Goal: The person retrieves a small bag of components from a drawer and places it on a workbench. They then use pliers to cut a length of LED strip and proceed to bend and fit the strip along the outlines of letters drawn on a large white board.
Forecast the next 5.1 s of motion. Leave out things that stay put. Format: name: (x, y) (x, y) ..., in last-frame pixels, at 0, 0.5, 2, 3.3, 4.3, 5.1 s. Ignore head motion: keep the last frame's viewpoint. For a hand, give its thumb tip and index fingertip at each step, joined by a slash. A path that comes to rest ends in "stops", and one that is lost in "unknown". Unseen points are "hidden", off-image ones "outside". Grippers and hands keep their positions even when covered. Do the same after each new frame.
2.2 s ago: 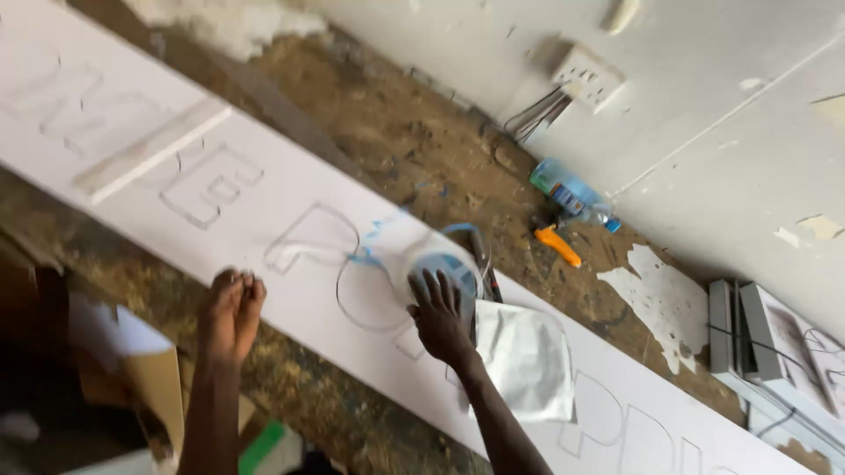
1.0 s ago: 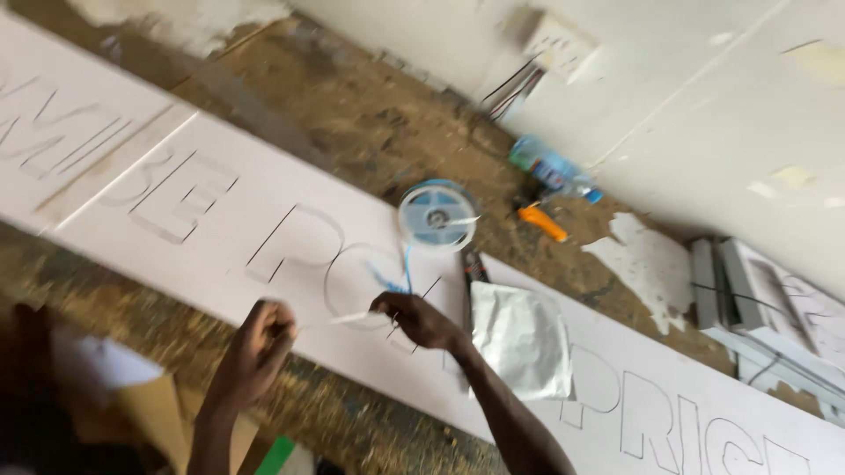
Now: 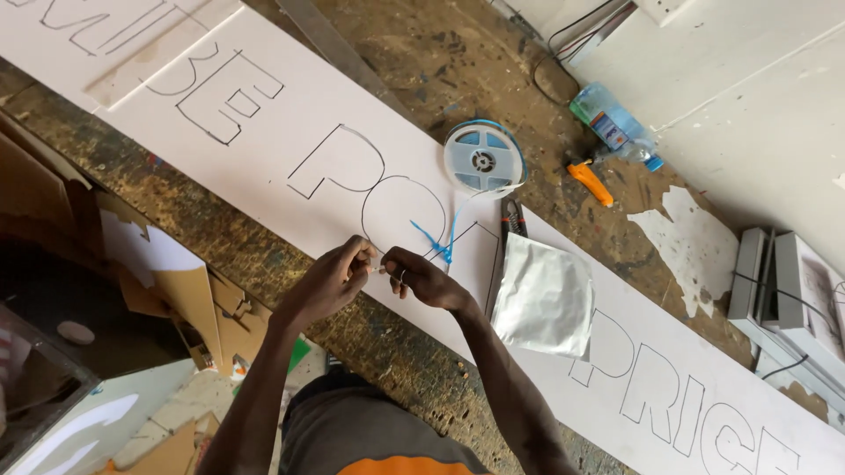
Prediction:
white LED strip with blue backing: (429, 257) (440, 260) (385, 218) (408, 263) (401, 267) (511, 298)
left hand: (364, 273)/(371, 260) (392, 278)/(392, 279) (283, 199)/(279, 174) (271, 170)/(273, 166) (268, 194)/(276, 190) (272, 205)/(278, 207)
right hand: (398, 267)/(387, 276) (406, 283)/(399, 282) (340, 218)/(319, 208) (359, 171)/(348, 172) (325, 226)/(319, 215) (510, 305)/(505, 294)

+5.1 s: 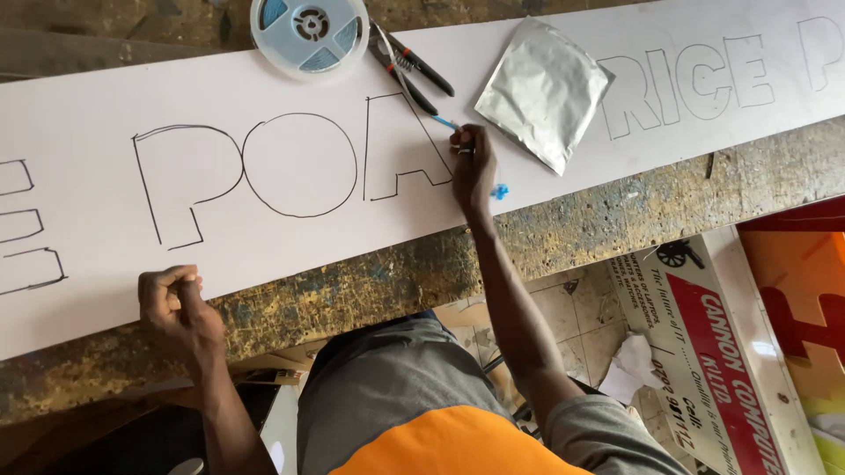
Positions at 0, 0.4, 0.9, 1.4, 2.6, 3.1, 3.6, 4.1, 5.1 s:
white LED strip with blue backing: (462, 135) (455, 136) (454, 142) (385, 233) (255, 256) (306, 238) (350, 178) (368, 184) (275, 201)
left hand: (184, 276)/(192, 272) (194, 267)/(200, 259) (204, 269)/(210, 258) (280, 278)/(265, 255) (182, 338)/(186, 331) (280, 279)/(285, 278) (272, 254)/(232, 242) (146, 248)/(145, 240) (136, 245)/(126, 240)
right hand: (466, 142)/(454, 136) (460, 139)/(451, 138) (465, 141)/(451, 137) (299, 247)/(278, 255) (273, 257)/(242, 230) (309, 268)/(299, 271) (382, 116)/(357, 116) (264, 156)/(247, 175) (177, 198)/(182, 204)

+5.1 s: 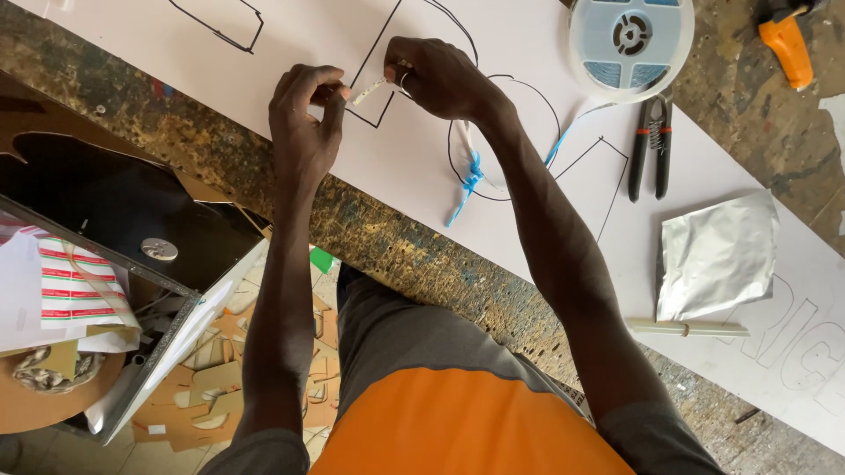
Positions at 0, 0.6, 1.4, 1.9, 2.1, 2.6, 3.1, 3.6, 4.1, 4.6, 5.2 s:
white LED strip with blue backing: (470, 156) (476, 140) (474, 143) (472, 145) (475, 144) (498, 191) (506, 210) (508, 206) stops
left hand: (343, 88)/(342, 78) (343, 88)/(344, 75) (353, 91)/(343, 77) (344, 93)/(341, 79) (344, 91)/(343, 79) (358, 106)/(360, 99) (351, 109)/(355, 94) (356, 108)/(358, 97) (352, 104)/(357, 95) (370, 111)/(364, 120) (367, 107)/(363, 117)
right hand: (397, 73)/(396, 80) (420, 55)/(387, 68) (402, 58)/(383, 68) (397, 62)/(385, 71) (415, 66)/(392, 67) (528, 144)/(504, 136) (554, 169)/(535, 144) (553, 164)/(538, 143) (553, 155)/(537, 145) (550, 162)/(537, 143) (551, 164)/(535, 146)

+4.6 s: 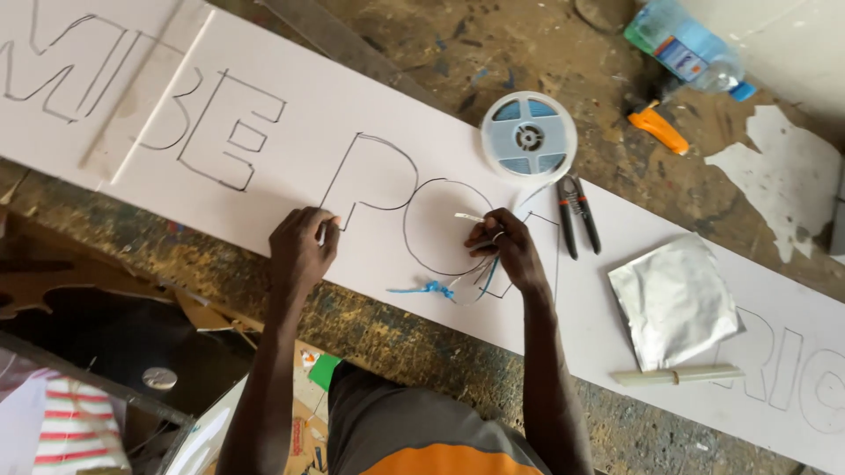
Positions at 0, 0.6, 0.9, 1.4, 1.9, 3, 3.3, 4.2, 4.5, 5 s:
white LED strip with blue backing: (465, 277) (466, 278) (466, 278) (465, 278) (466, 277) (467, 322) (449, 259) (469, 212) (487, 215) (471, 236)
black and red pliers: (576, 208) (576, 208) (576, 208) (576, 208) (576, 208) (576, 208) (576, 208) (576, 208) (569, 188) (553, 210)
left hand: (336, 221)/(333, 229) (334, 219)/(331, 226) (333, 219)/(330, 226) (332, 218)/(330, 224) (331, 218)/(330, 223) (432, 250)/(424, 255) (346, 206)/(345, 212) (296, 194)/(292, 199) (336, 210)/(331, 212) (328, 213)/(323, 217)
right hand: (493, 240)/(479, 227) (493, 240)/(476, 228) (492, 236)/(477, 228) (490, 228)/(476, 229) (490, 226)/(476, 229) (444, 276)/(424, 254) (468, 267)/(450, 251) (563, 254)/(560, 240) (550, 199)/(574, 182) (551, 211)/(571, 176)

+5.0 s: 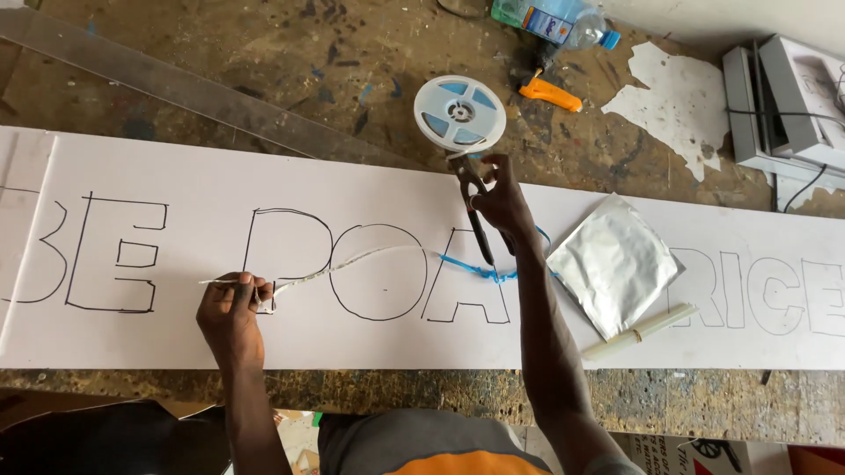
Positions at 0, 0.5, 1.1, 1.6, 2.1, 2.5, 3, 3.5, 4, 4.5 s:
white LED strip with blue backing: (403, 248) (383, 245) (394, 248) (394, 290) (398, 284) (393, 288) (401, 282) stops
black and red pliers: (475, 198) (408, 218) (507, 140) (499, 146) stops
left hand: (249, 272)/(246, 277) (264, 267)/(261, 270) (252, 272)/(268, 269) (255, 310)/(272, 296) (277, 310)/(263, 290) (265, 323)/(261, 305) (236, 327)/(238, 315) (241, 306)/(241, 304) stops
right hand: (473, 200)/(481, 161) (416, 220)/(398, 184) (514, 126)/(512, 119) (313, 305)/(291, 298) (302, 306)/(287, 286) (279, 331)/(268, 317) (286, 323)/(278, 322) (292, 310)/(289, 304) stops

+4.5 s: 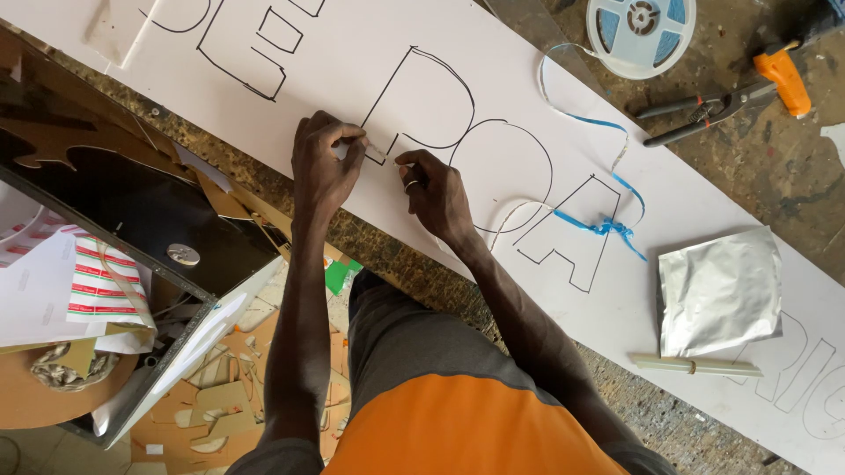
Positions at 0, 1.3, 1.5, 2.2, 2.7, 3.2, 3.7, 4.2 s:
left hand: (363, 142)/(362, 138) (364, 145)/(350, 126) (365, 146)/(357, 136) (371, 149)/(361, 146) (368, 148)/(361, 146) (376, 157)/(382, 152) (377, 152)/(379, 147) (377, 151)/(374, 145)
right hand: (405, 171)/(397, 164) (409, 177)/(397, 167) (409, 178)/(398, 167) (409, 178)/(396, 167) (405, 177)/(396, 168) (403, 184)/(394, 171) (409, 136)/(398, 126) (402, 126)/(393, 116)

